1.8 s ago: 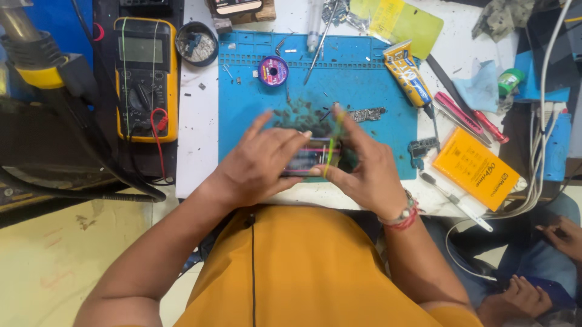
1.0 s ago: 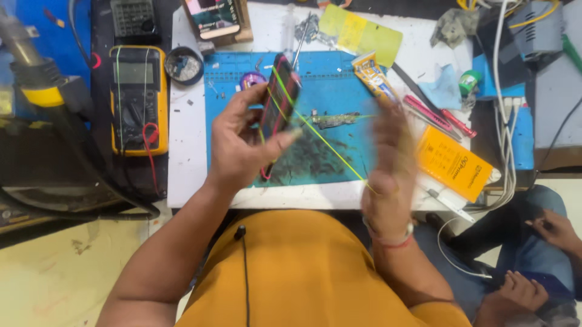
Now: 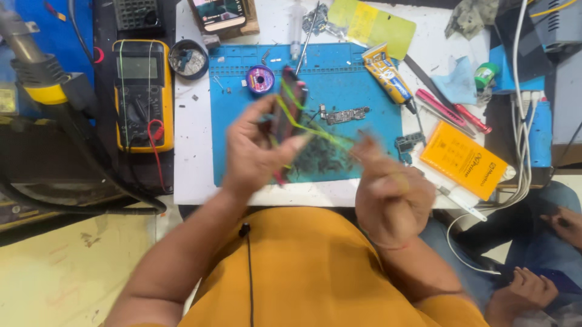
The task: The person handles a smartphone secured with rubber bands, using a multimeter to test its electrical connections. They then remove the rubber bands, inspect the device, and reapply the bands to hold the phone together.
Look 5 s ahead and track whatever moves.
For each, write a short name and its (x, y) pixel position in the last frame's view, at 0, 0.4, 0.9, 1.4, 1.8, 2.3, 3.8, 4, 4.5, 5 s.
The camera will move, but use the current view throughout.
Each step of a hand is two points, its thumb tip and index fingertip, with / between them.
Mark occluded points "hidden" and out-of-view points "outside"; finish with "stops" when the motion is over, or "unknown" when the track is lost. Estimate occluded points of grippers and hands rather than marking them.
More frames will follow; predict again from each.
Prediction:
black smartphone wrapped in rubber bands: (286, 123) (301, 151) (298, 176) (300, 177) (294, 140) (286, 130) (290, 126) (291, 128) (303, 145) (286, 132)
neon green rubber band: (314, 132) (329, 146) (321, 190) (324, 180) (312, 130) (281, 107) (261, 153) (261, 154) (294, 180) (256, 153)
left hand: (306, 138)/(290, 88) (300, 172)/(310, 125) (295, 189)/(296, 184) (295, 199)/(295, 175) (311, 169)/(275, 135) (287, 130)/(275, 105) (269, 130)/(276, 120) (273, 132)/(279, 120) (285, 174)/(301, 145) (272, 137)/(279, 124)
right hand: (372, 178)/(364, 180) (317, 168)/(335, 118) (344, 165)/(326, 170) (350, 151)/(335, 157) (335, 154)/(344, 148) (308, 162)/(312, 143) (313, 148)/(322, 142) (303, 157)/(312, 152) (317, 151)/(322, 146) (318, 154)/(330, 148)

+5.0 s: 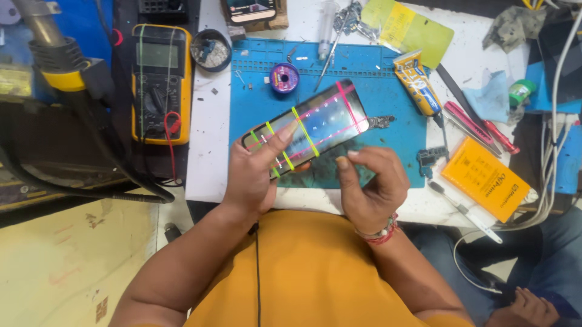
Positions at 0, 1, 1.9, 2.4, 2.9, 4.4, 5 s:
black smartphone wrapped in rubber bands: (306, 130) (287, 149) (288, 146) (288, 145) (288, 151) (298, 151) (298, 151)
neon green rubber band: (273, 150) (269, 149) (265, 138) (266, 133) hidden (273, 141) (273, 141)
pink rubber band: hidden hidden hidden hidden (399, 7) (340, 168) (393, 170)
yellow-green plastic sheet with yellow label: (407, 29) (407, 29) (407, 29) (407, 29) hidden (531, 14) (531, 14)
left hand: (291, 134)/(299, 121) (262, 136)/(247, 121) (284, 163)/(279, 151) (290, 163)/(286, 151) (298, 177)/(291, 131) (328, 172)/(328, 173) (326, 167)/(327, 161)
right hand: (337, 155)/(350, 150) (382, 150)/(382, 145) unknown

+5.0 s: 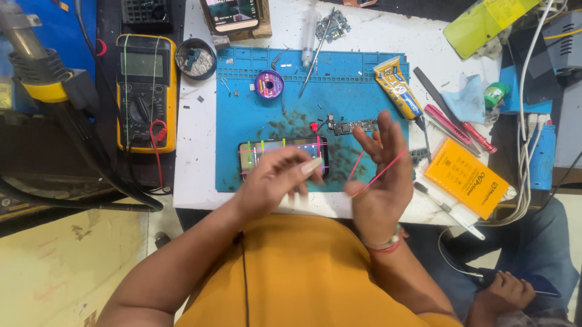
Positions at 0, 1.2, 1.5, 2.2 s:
black smartphone wrapped in rubber bands: (283, 158) (297, 131) (314, 201) (290, 127)
neon green rubber band: (256, 151) hidden hidden (283, 176)
pink rubber band: (375, 173) (334, 166) (349, 178) (327, 138)
left hand: (311, 172)/(312, 166) (305, 169)/(298, 119) (315, 218)/(327, 173) (305, 144)/(292, 100)
right hand: (346, 195)/(393, 133) (372, 192)/(356, 151) (350, 142)/(332, 123) (377, 189)/(377, 172)

